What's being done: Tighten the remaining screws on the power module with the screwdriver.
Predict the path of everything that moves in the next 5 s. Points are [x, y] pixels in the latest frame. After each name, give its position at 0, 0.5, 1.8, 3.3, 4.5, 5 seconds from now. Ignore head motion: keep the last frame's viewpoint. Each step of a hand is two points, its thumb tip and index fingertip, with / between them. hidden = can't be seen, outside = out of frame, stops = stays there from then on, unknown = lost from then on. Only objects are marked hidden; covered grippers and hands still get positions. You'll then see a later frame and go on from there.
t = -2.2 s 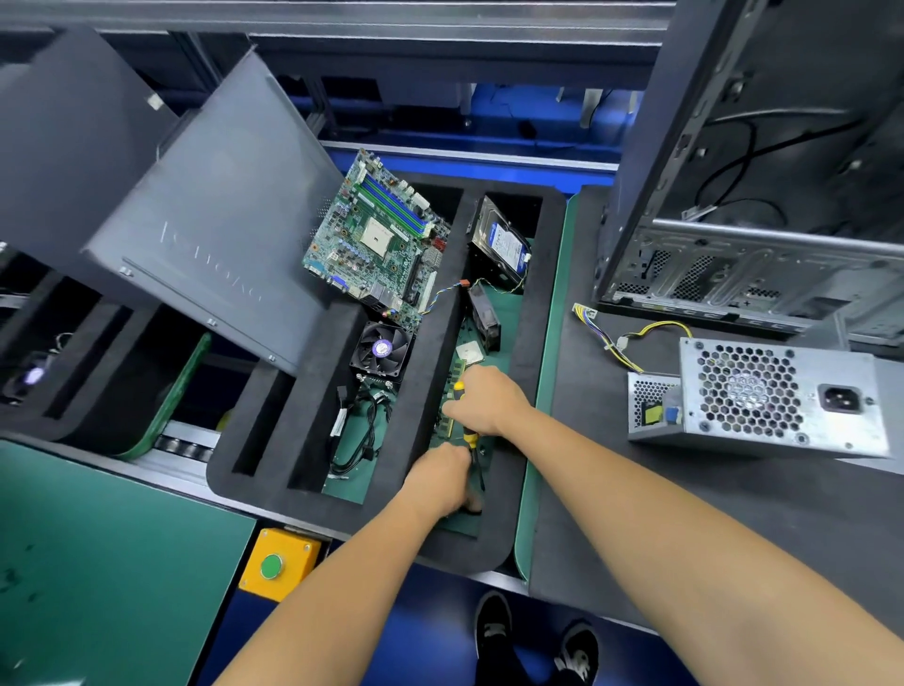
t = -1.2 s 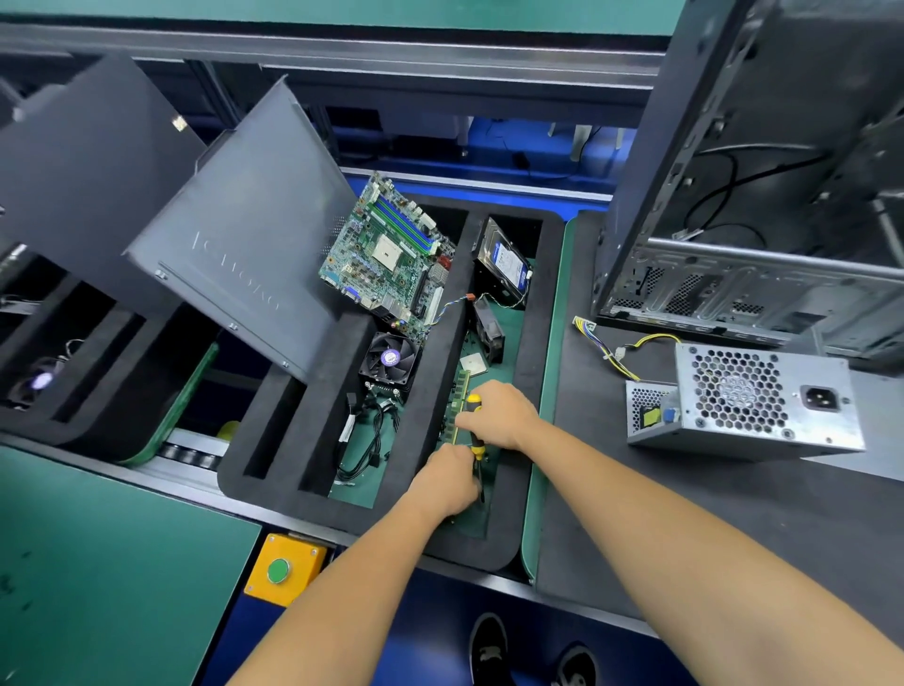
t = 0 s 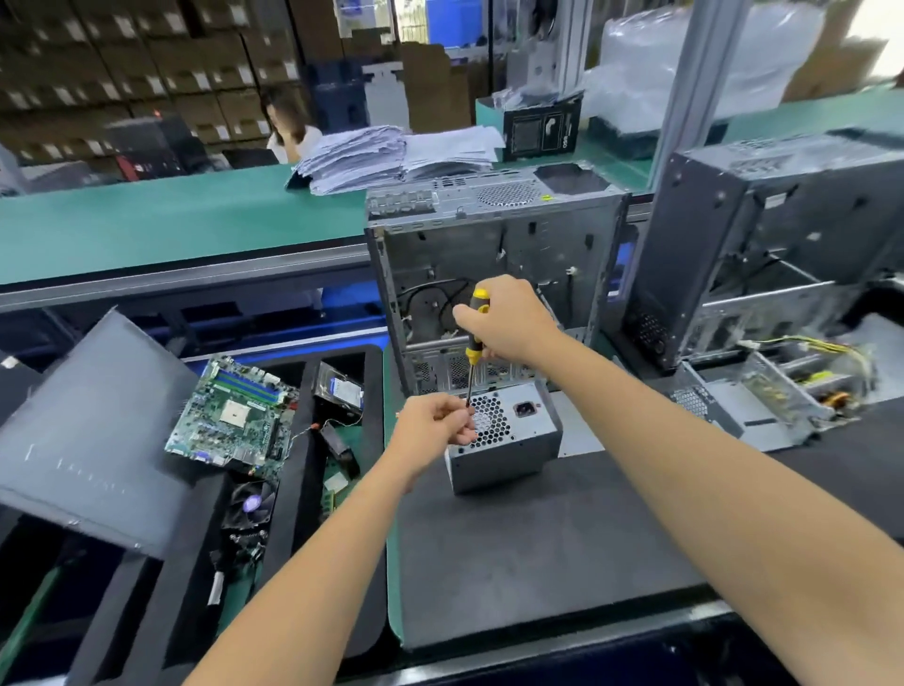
yellow and black screwdriver: [475, 351] [505, 361] [514, 400] [511, 393] stops
left hand: [458, 415]/[467, 416] [490, 418]/[498, 419] [517, 434]/[514, 402] [511, 437]/[510, 429] stops
right hand: [461, 306]/[483, 318] [491, 314]/[514, 330] [500, 387]/[507, 376] [511, 378]/[513, 371] [519, 352]/[522, 352] [515, 352]/[515, 350]

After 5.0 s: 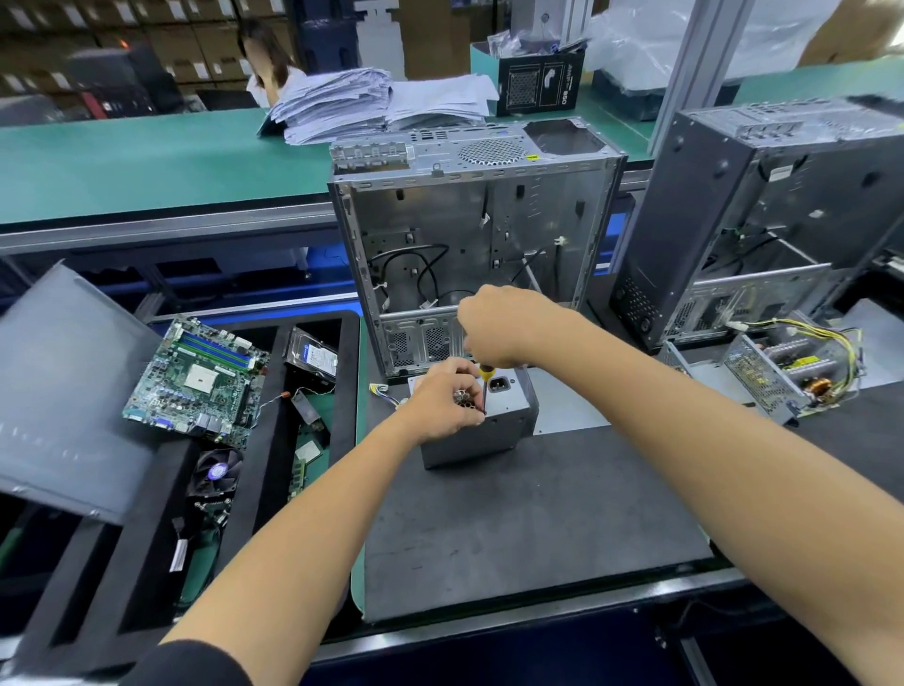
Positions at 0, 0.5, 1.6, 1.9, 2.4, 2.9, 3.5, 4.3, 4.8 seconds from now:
yellow and black screwdriver: [486, 372] [489, 371] [481, 379] [496, 347] [485, 356] [477, 397] [484, 457] [387, 420] [379, 452]
metal power supply module with wires: [477, 419] [477, 419] [477, 419] [477, 419] [475, 417] [479, 440] [473, 461] stops
left hand: [479, 418]/[478, 411] [480, 417]/[479, 410] [474, 408]/[483, 412] [480, 411]/[481, 405] [478, 421]/[448, 367] [474, 452]/[459, 416] [469, 502]/[464, 470] [370, 409]/[387, 410] [394, 445]/[385, 446]
right hand: [487, 330]/[485, 328] [492, 326]/[477, 326] [467, 348]/[480, 339] [475, 320]/[498, 320] [484, 390]/[471, 359] [487, 448]/[475, 406] [494, 503]/[490, 464] [368, 373]/[378, 382] [373, 412]/[375, 407]

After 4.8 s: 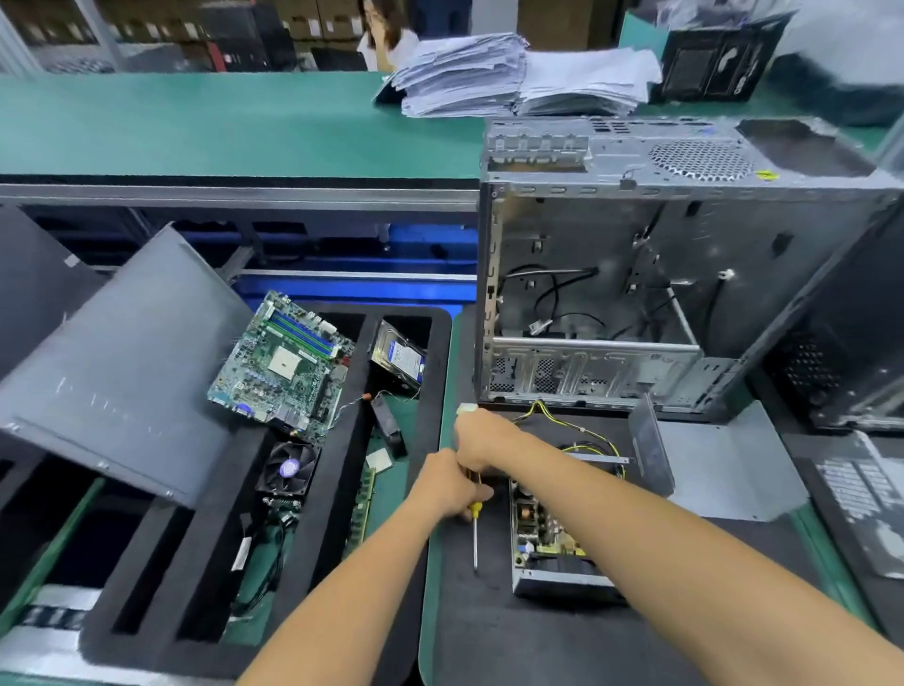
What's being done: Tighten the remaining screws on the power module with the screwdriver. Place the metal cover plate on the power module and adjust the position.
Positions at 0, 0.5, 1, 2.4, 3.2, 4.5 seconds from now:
yellow and black screwdriver: [476, 509] [499, 527] stops
grey metal cover plate: [720, 464] [720, 464] [720, 464] [653, 398] [597, 441] [612, 478]
left hand: [484, 491]/[474, 489] [498, 418]/[489, 421] [630, 443]/[629, 434] [580, 345]/[614, 376] [606, 361]/[537, 383] [560, 422]/[549, 445]
right hand: [467, 449]/[468, 441] [521, 396]/[527, 399] [656, 415]/[663, 414] [653, 317]/[659, 326] [615, 390]/[615, 424] [638, 444]/[623, 470]

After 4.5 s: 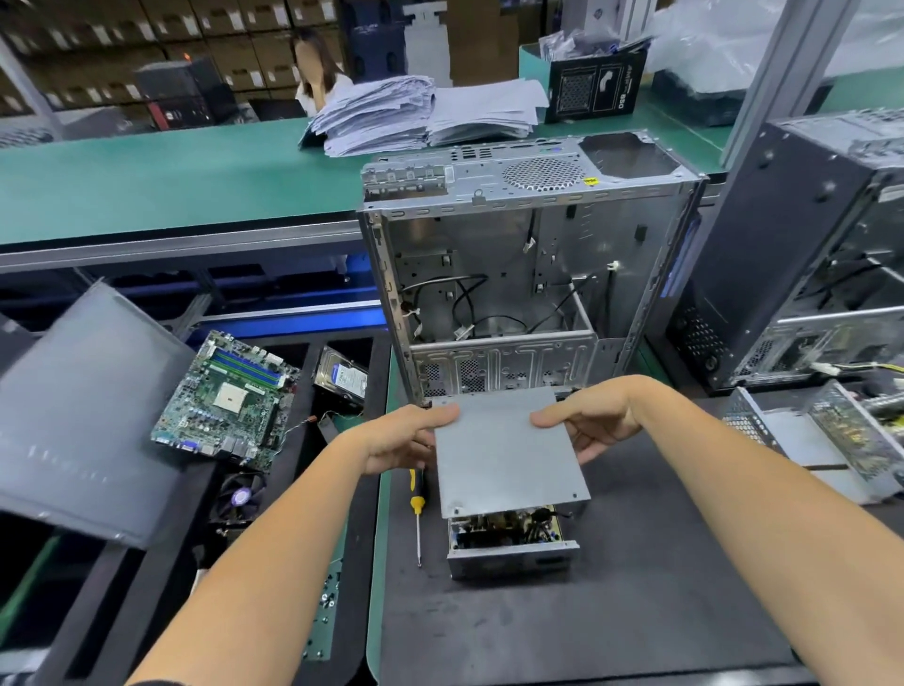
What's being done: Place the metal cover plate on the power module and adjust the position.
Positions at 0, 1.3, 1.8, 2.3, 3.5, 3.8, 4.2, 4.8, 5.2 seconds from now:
metal power supply module with wires: [510, 537] [510, 537] [510, 537] [510, 537] [510, 537] [510, 537] [510, 537] [535, 505] [534, 509]
grey metal cover plate: [508, 453] [509, 490] [509, 491] [510, 495] [509, 497] [508, 498] [508, 498] [528, 449] [530, 454]
left hand: [464, 411]/[464, 435] [466, 444]/[450, 460] [467, 445]/[450, 464] [481, 461]/[471, 482] [473, 449]/[473, 468] [474, 447]/[478, 467] [479, 441]/[485, 468] [494, 412]/[501, 426] [498, 414]/[503, 428]
right hand: [532, 420]/[530, 447] [532, 466]/[536, 484] [528, 467]/[537, 488] [527, 472]/[537, 488] [528, 464]/[537, 483] [537, 470]/[540, 486] [538, 470]/[547, 487] [544, 408]/[541, 434] [547, 412]/[540, 438]

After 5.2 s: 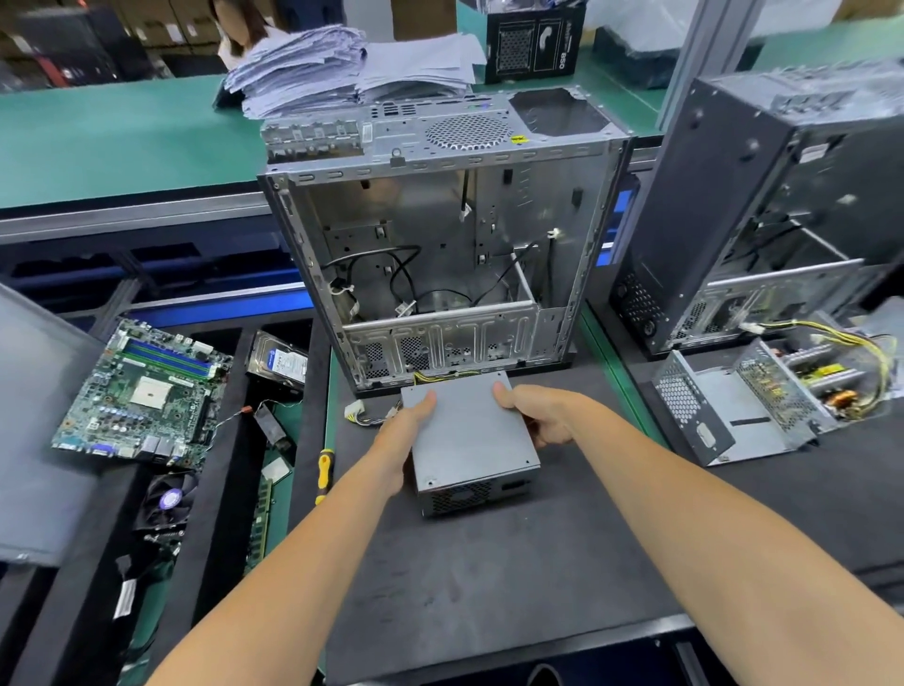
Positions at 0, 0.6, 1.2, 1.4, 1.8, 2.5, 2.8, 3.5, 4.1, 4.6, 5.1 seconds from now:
left hand: [439, 392]/[445, 405] [502, 481]/[484, 382] [537, 484]/[524, 405] [536, 479]/[526, 423] [544, 490]/[522, 395] [430, 379]/[399, 409] [431, 377]/[409, 404] [430, 380]/[449, 404] [436, 367]/[442, 391] [436, 394]/[410, 412] [457, 399]/[453, 409]
right hand: [490, 387]/[484, 413] [486, 382]/[493, 385] [516, 391]/[510, 392] [513, 384]/[511, 394] [515, 379]/[521, 399] [505, 374]/[489, 404] [509, 379]/[520, 388] [501, 379]/[506, 396] [514, 371]/[522, 402] [502, 376]/[512, 404] [512, 368]/[514, 397]

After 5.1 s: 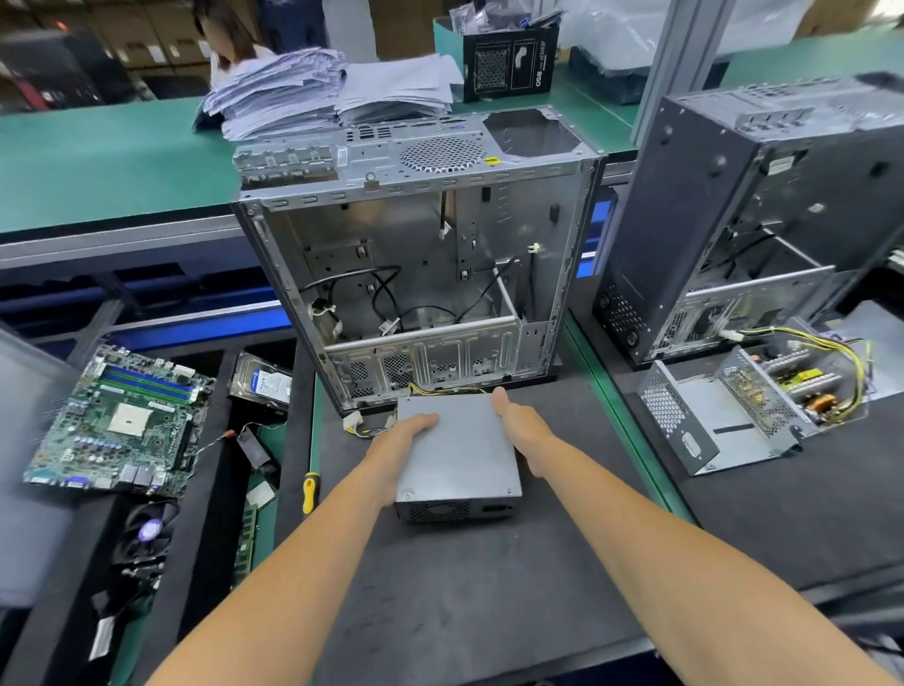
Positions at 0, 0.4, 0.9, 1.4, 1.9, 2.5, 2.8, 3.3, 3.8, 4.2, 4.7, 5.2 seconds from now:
metal power supply module with wires: [456, 495] [447, 482] [436, 470] [433, 468] [432, 468] [433, 470] [433, 469] [434, 471] [442, 479] [420, 506] [441, 512] [448, 521]
grey metal cover plate: [456, 448] [461, 436] [447, 426] [431, 433] [429, 432] [429, 434] [430, 434] [429, 439] [442, 472] [429, 474] [443, 472] [445, 482]
left hand: [442, 418]/[439, 427] [463, 401]/[412, 397] [471, 454]/[445, 379] [427, 394]/[412, 394] [400, 403]/[393, 412] [404, 405]/[397, 407] [397, 388]/[370, 421] [417, 478]/[409, 407] [452, 463]/[417, 410] [409, 449]/[404, 457] [417, 449]/[397, 492] [388, 441]/[382, 439]
right hand: [497, 383]/[501, 412] [518, 399]/[515, 406] [443, 374]/[437, 390] [449, 394]/[436, 398] [450, 393]/[437, 393] [440, 400]/[437, 407] [443, 389]/[454, 394] [454, 465]/[429, 404] [452, 453]/[434, 415] [417, 413]/[421, 387] [422, 422]/[442, 426] [412, 426]/[402, 428]

